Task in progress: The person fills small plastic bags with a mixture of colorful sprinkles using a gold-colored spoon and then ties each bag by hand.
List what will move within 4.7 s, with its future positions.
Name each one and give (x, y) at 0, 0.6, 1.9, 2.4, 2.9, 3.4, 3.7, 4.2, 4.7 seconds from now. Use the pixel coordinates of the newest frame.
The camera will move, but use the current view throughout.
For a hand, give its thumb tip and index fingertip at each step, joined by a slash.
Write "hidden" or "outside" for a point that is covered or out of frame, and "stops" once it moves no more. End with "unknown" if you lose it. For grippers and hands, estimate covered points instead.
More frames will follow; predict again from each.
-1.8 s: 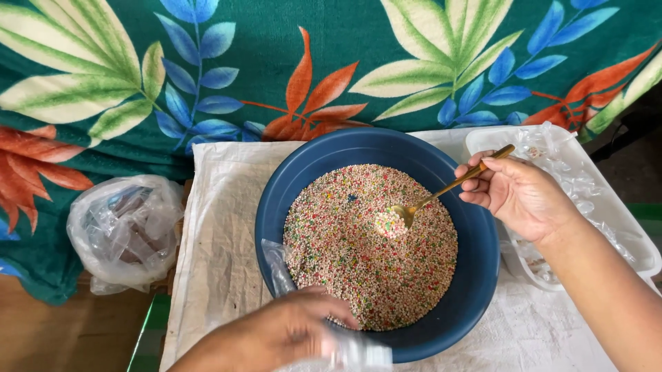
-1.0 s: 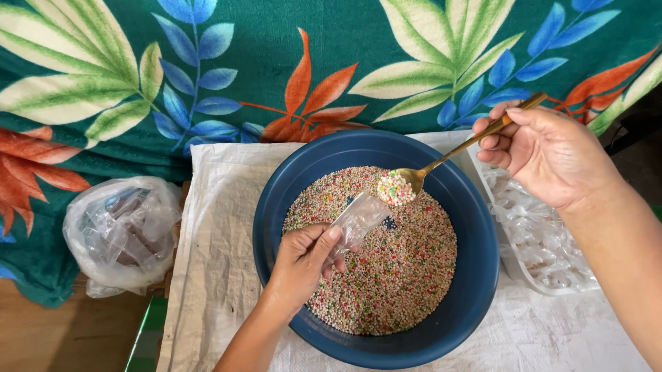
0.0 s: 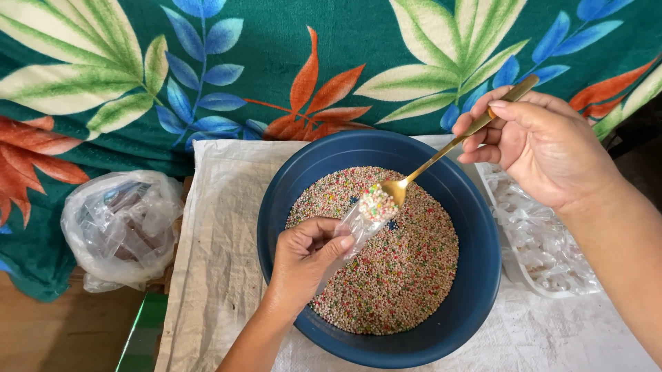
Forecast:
gold spoon: (440, 155) (403, 227) (377, 261) stops
small clear plastic bag: (346, 240) (345, 239) (400, 187) (425, 205) (416, 276) (382, 241) (374, 266) (377, 231) (366, 202)
left hand: (350, 241)/(347, 232) (353, 241)/(349, 233) (400, 194)/(407, 221) (381, 273)/(384, 300) (364, 273)/(357, 300) (346, 268)/(334, 266) (389, 239)/(388, 237) (381, 232)/(379, 230) (358, 229)/(363, 223)
right hand: (495, 107)/(478, 114) (422, 258)/(394, 254) (425, 127)/(427, 121) (497, 91)/(507, 92) (358, 310)/(346, 243) (451, 224)/(460, 250) (382, 315)/(380, 344) (417, 211)/(390, 213) (373, 239)/(372, 231)

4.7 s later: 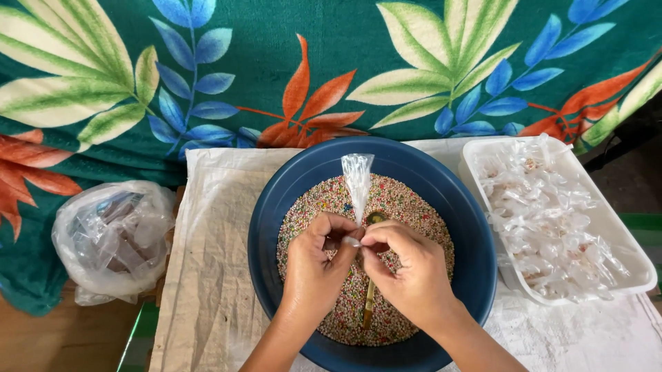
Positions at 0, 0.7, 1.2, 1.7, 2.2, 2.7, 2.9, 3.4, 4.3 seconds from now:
gold spoon: (371, 277) (371, 277) (371, 277) (371, 277) (371, 277) (371, 277) (371, 277) (371, 277) (371, 263)
small clear plastic bag: (358, 212) (353, 227) (358, 226) (369, 234) (384, 241) hidden hidden hidden hidden
left hand: (351, 239)/(356, 233) (363, 242)/(364, 231) (357, 241)/(358, 235) (373, 257)/(357, 233) (380, 255)/(375, 249) (119, 237)/(119, 226) (93, 266)/(111, 246) (101, 246)/(103, 246) (299, 200)/(304, 213)
right hand: (366, 250)/(364, 242) (371, 244)/(364, 233) (371, 240)/(366, 234) (384, 239)/(388, 240) (392, 234)/(397, 232) (568, 214)/(570, 205) (552, 234)/(556, 219) (563, 253)/(563, 235) (375, 299)/(363, 300)

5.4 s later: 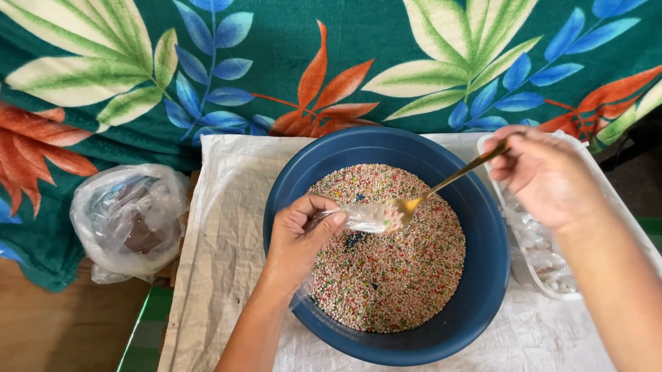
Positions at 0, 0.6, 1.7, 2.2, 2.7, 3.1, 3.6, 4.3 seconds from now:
gold spoon: (447, 182) (477, 160) (474, 160) (475, 161) (477, 160) (477, 158) (477, 148) (514, 139)
small clear plastic bag: (336, 220) (335, 230) (344, 241) (348, 244) (350, 243) (349, 243) (352, 241) (377, 203)
left hand: (344, 216)/(339, 215) (344, 212)/(348, 202) (360, 228)/(349, 217) (358, 224)/(357, 228) (356, 222)/(353, 211) (355, 226)/(357, 208) (360, 228)/(360, 205) (398, 201)/(397, 167)
right hand: (509, 142)/(497, 141) (580, 98)/(565, 92) (581, 90)/(565, 86) (579, 92)/(563, 87) (582, 90)/(565, 86) (583, 85)/(566, 82) (578, 78)/(556, 75) (652, 87)/(612, 80)

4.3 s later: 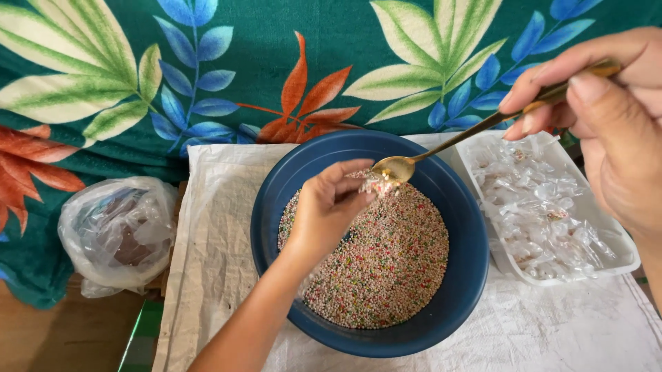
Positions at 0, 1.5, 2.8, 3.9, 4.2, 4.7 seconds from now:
gold spoon: (471, 132) (383, 236) stops
small clear plastic bag: (357, 202) (371, 200) (371, 164) (356, 219) (365, 225) (360, 196)
left hand: (376, 198)/(374, 166) (360, 203)/(356, 171) (346, 226)/(352, 253) (362, 197)/(359, 198) (372, 220)/(368, 212) (362, 200)/(360, 202)
right hand: (579, 80)/(550, 75) (407, 135)/(407, 133) (412, 168)/(384, 167) (403, 231)/(417, 266) (420, 166)/(423, 204) (359, 226)/(367, 212)

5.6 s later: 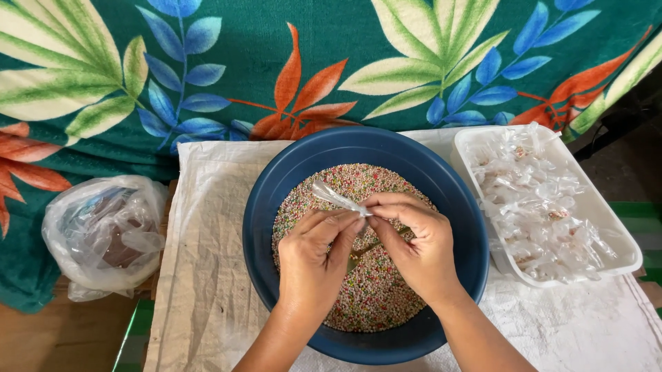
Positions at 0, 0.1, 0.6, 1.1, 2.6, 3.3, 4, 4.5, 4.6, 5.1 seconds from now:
gold spoon: (372, 247) (372, 247) (372, 247) (372, 247) (375, 244) (375, 235) (437, 203) (387, 193) (383, 191) (383, 278)
small clear plastic bag: (355, 208) (356, 209) (367, 225) (379, 240) hidden hidden hidden hidden hidden hidden
small clear plastic bag: hidden hidden hidden hidden (87, 151) (304, 229) (323, 245) (329, 242) (329, 242) (323, 242)
left hand: (359, 224)/(361, 213) (353, 221)/(354, 219) (385, 249)/(364, 236) (368, 249)/(360, 248) (93, 158)/(78, 148) (302, 202)/(308, 217) (325, 225)/(323, 243) (343, 239)/(343, 226) (343, 240)/(344, 229) (338, 234)/(334, 224)
right hand: (370, 219)/(364, 213) (372, 221)/(369, 219) (380, 217)/(377, 217) (380, 244)/(412, 248) (409, 256)/(396, 249) (398, 234)/(398, 237) (478, 202)/(466, 195) (448, 188)/(446, 190) (465, 181)/(455, 190) (408, 272)/(409, 273)

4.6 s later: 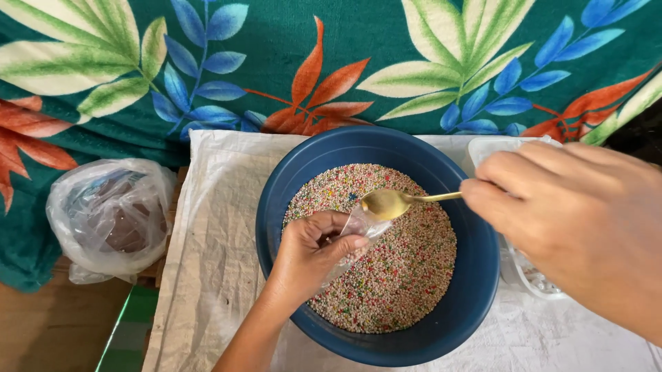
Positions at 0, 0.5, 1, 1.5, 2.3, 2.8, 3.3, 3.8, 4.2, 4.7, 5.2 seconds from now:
gold spoon: (437, 197) (399, 282) (470, 211) (439, 196) (416, 309) stops
small clear plastic bag: (350, 243) (341, 241) (349, 245) (350, 247) (393, 201) (424, 183) (452, 206) (457, 247) (388, 241) (382, 278) (383, 225)
left hand: (365, 241)/(365, 231) (357, 235)/(353, 224) (365, 245)/(359, 223) (367, 246)/(363, 229) (406, 212)/(392, 166) (419, 201)/(420, 229) (394, 276)/(395, 301) (374, 260)/(362, 289) (351, 264)/(339, 265) (412, 266)/(406, 244) (390, 233)/(383, 235)
right hand: (505, 192)/(493, 201) (421, 278)/(421, 279) (501, 218)/(488, 210) (473, 196)/(470, 188) (411, 176)/(413, 174) (472, 118)/(473, 118) (527, 86)/(533, 84) (362, 286)/(351, 237) (447, 240)/(452, 258) (415, 249)/(424, 267) (387, 257)/(391, 249)

